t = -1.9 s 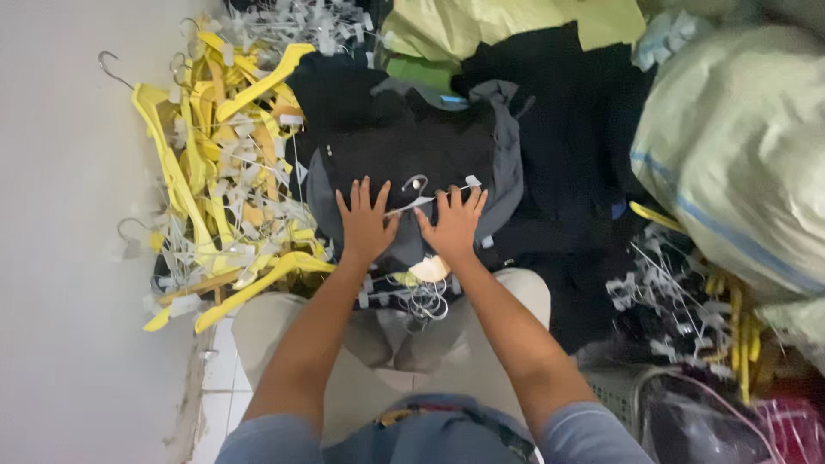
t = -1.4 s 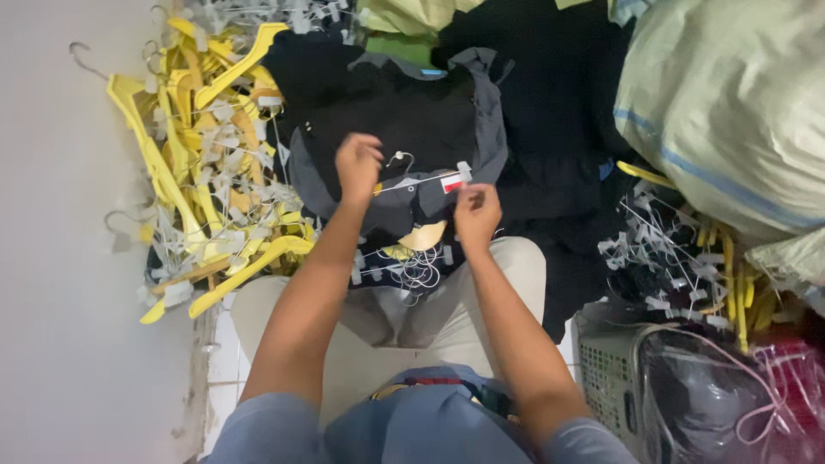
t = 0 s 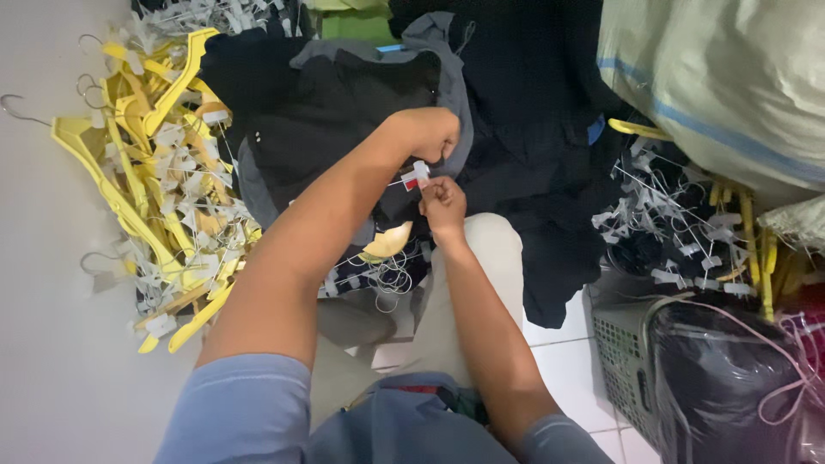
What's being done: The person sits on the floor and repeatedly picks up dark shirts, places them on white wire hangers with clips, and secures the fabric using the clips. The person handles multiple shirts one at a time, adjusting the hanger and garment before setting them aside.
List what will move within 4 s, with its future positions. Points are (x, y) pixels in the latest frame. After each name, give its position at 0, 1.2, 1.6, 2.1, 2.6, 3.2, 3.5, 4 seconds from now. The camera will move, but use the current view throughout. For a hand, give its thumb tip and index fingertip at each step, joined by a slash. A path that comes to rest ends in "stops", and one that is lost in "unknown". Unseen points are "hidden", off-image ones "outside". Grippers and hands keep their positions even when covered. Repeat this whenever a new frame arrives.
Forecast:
black garment with small metal fasteners: (342, 129) (338, 130) (328, 128) (329, 141) stops
white wire clip hanger: (391, 184) (380, 195) (377, 193) (343, 205) stops
plain black garment: (528, 90) (528, 90) (528, 90) (528, 90) (528, 90) (528, 90) (528, 90) (488, 141)
left hand: (431, 153)/(440, 155) (421, 176)/(431, 171) (414, 179)/(433, 170) (410, 181)/(414, 152) (410, 184)/(414, 157) (412, 185)/(412, 157) (429, 200)/(404, 146) (419, 173)/(419, 157)
right hand: (421, 182)/(424, 189) (416, 198)/(416, 194) (414, 194)/(410, 191) (510, 150)/(510, 146) (506, 108)/(517, 110) (525, 110)/(503, 101) (473, 175)/(445, 161) (463, 232)/(517, 230)

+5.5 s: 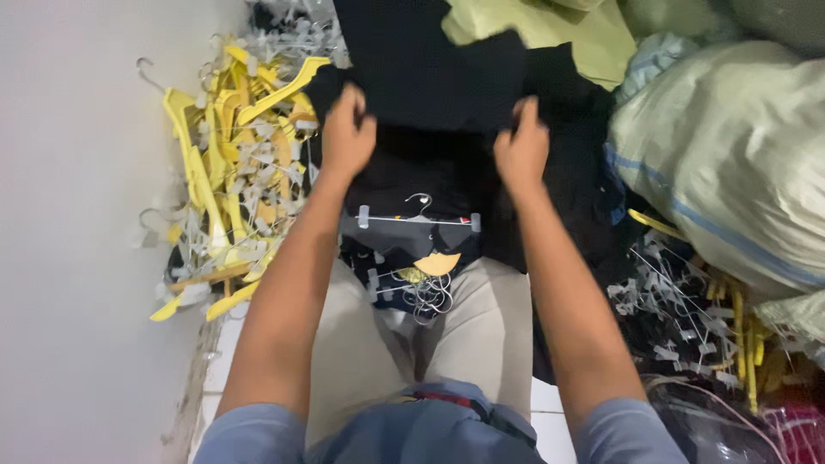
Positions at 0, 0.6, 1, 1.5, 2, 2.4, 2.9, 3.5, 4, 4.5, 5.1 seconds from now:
plain black garment: (432, 71) (394, 147) stops
white wire clip hanger: hidden hidden hidden hidden hidden (282, 158) (282, 158) (297, 161) (284, 147) (290, 161) (240, 154)
left hand: (366, 116)/(359, 109) (364, 230)/(352, 202) (417, 193)/(410, 177) (419, 263)/(421, 259) (236, 187)/(241, 184) (233, 162)/(240, 158) (284, 163)/(289, 160) (299, 161)/(298, 161) (283, 152)/(287, 149) (279, 173)/(266, 171) (258, 166)/(255, 162)
right hand: (510, 132)/(518, 107) (474, 221)/(519, 192) (567, 204)/(573, 201) (418, 235)/(419, 210) (398, 251)/(395, 234) (398, 240)/(398, 231) (399, 242)/(398, 236) (405, 241)/(403, 237) stops

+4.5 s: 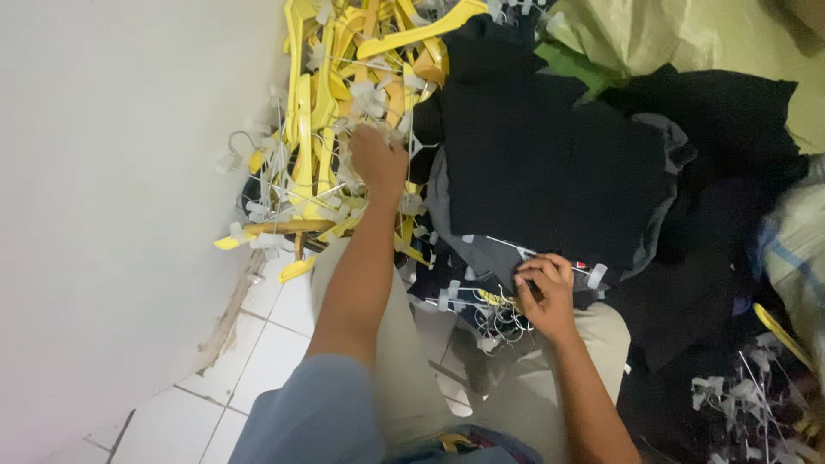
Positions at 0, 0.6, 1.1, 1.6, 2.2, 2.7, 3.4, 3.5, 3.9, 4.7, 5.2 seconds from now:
white wire clip hanger: (412, 144) (364, 124) (505, 215) (598, 328) (547, 279) (541, 281) (540, 285) (545, 288) (541, 293) (569, 264) (565, 268)
left hand: (389, 145)/(376, 138) (372, 135)/(369, 127) (471, 209)/(461, 221) (560, 299)/(554, 297) (483, 265)/(467, 279) (471, 231)/(468, 251) (467, 255)/(477, 255) (468, 256)/(478, 254) (472, 261)/(481, 256) (488, 256)/(504, 240) (502, 254)/(519, 233)
right hand: (517, 282)/(518, 278) (516, 285)/(517, 281) (537, 293)/(540, 281) (556, 329)/(525, 309) (524, 300)/(528, 291) (521, 316)/(533, 284) (546, 320)/(568, 300) (572, 317)/(593, 300) (604, 303)/(581, 302) (476, 271)/(474, 294) (490, 275)/(475, 285)

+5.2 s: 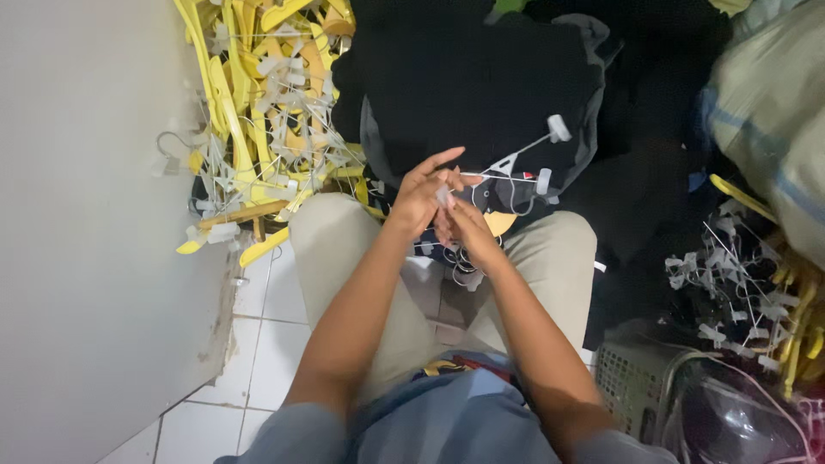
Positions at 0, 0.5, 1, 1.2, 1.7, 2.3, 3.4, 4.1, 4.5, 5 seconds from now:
plain black garment: (470, 93) (468, 94) (465, 92) (476, 92) (472, 88) (472, 88) (469, 99) (428, 90) stops
white wire clip hanger: (504, 164) (493, 168) (476, 155) (483, 158) (490, 163) (498, 181) (517, 184) (480, 193) stops
charcoal black garment with button: hidden hidden hidden hidden (633, 195) (633, 195) (633, 195) (632, 174) (643, 173) (648, 173)
left hand: (449, 173)/(463, 150) (399, 156)/(392, 171) (400, 161)/(398, 173) (396, 157)/(394, 165) (494, 179)/(502, 150) (531, 185)/(535, 183) (566, 159)/(567, 162) (606, 231)/(614, 227) (623, 223)/(608, 169) (602, 160)/(608, 175)
right hand: (452, 201)/(442, 216) (433, 200)/(432, 218) (414, 171)/(412, 189) (422, 184)/(405, 196) (569, 183)/(553, 198) (554, 188)/(543, 186) (540, 188)/(536, 196) (603, 236)/(652, 221) (676, 215)/(684, 197) (728, 240)/(727, 207)

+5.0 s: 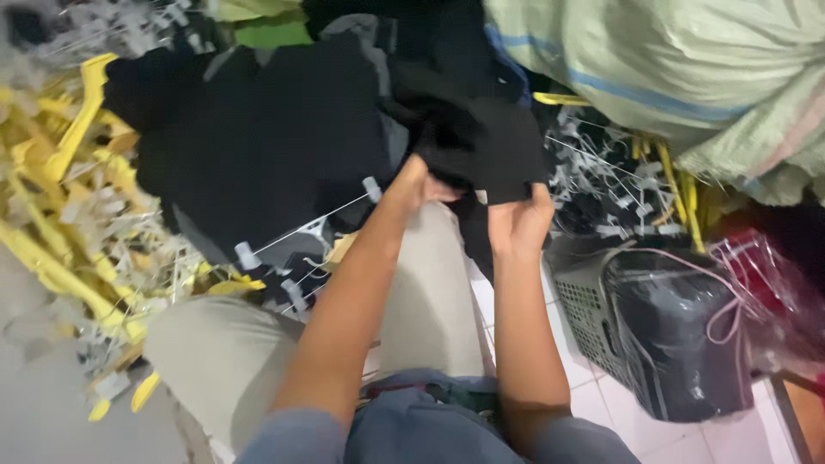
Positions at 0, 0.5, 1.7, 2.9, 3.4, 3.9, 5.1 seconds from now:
charcoal black garment with button: (474, 135) (399, 33) (295, 136) stops
white wire clip hanger: hidden hidden (141, 247) (120, 287) (183, 302) (300, 262) (324, 220)
left hand: (430, 141)/(449, 149) outside (152, 255)/(142, 253) (121, 290)/(119, 293) (206, 301)/(189, 327) (244, 284)/(238, 288) (272, 262)/(293, 270)
right hand: (536, 177)/(524, 148) (412, 133)/(420, 108) (395, 197)/(384, 182) (391, 194)/(386, 191) (382, 195)/(378, 191) (373, 208)/(353, 223) (415, 193)/(421, 177)

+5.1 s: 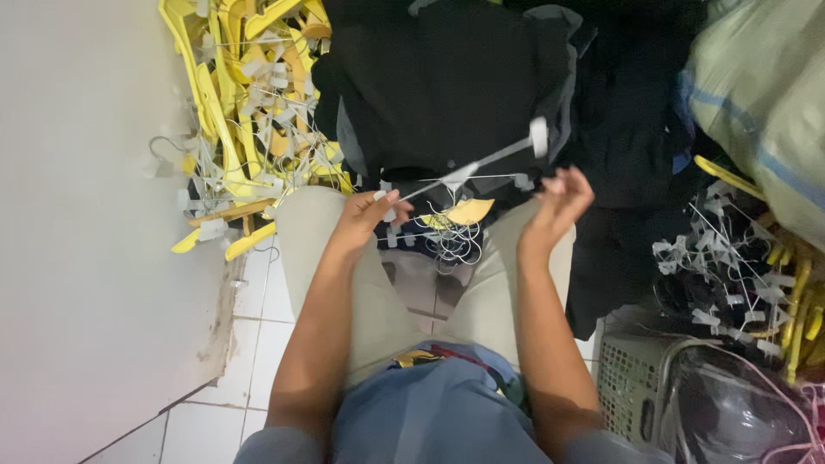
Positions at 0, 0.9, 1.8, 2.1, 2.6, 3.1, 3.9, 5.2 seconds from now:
charcoal black garment with button: (445, 90) (447, 100) (428, 95) (429, 94) (429, 93) (425, 95) (421, 95) (438, 99)
white wire clip hanger: (458, 175) (487, 190) (458, 182) (453, 182) (456, 174) (452, 176) (454, 175) (445, 189)
left hand: (397, 194)/(407, 209) (387, 146)/(370, 159) (375, 163)/(371, 184) (377, 174)/(374, 186) (379, 182)/(368, 184) (375, 181)/(370, 174) (377, 191)/(370, 180) (502, 176)/(500, 173)
right hand: (558, 184)/(569, 171) (428, 214)/(426, 238) (396, 199)/(401, 225) (391, 203)/(397, 228) (392, 188)/(398, 211) (388, 196)/(396, 221) (389, 193)/(395, 218) (521, 182)/(522, 176)

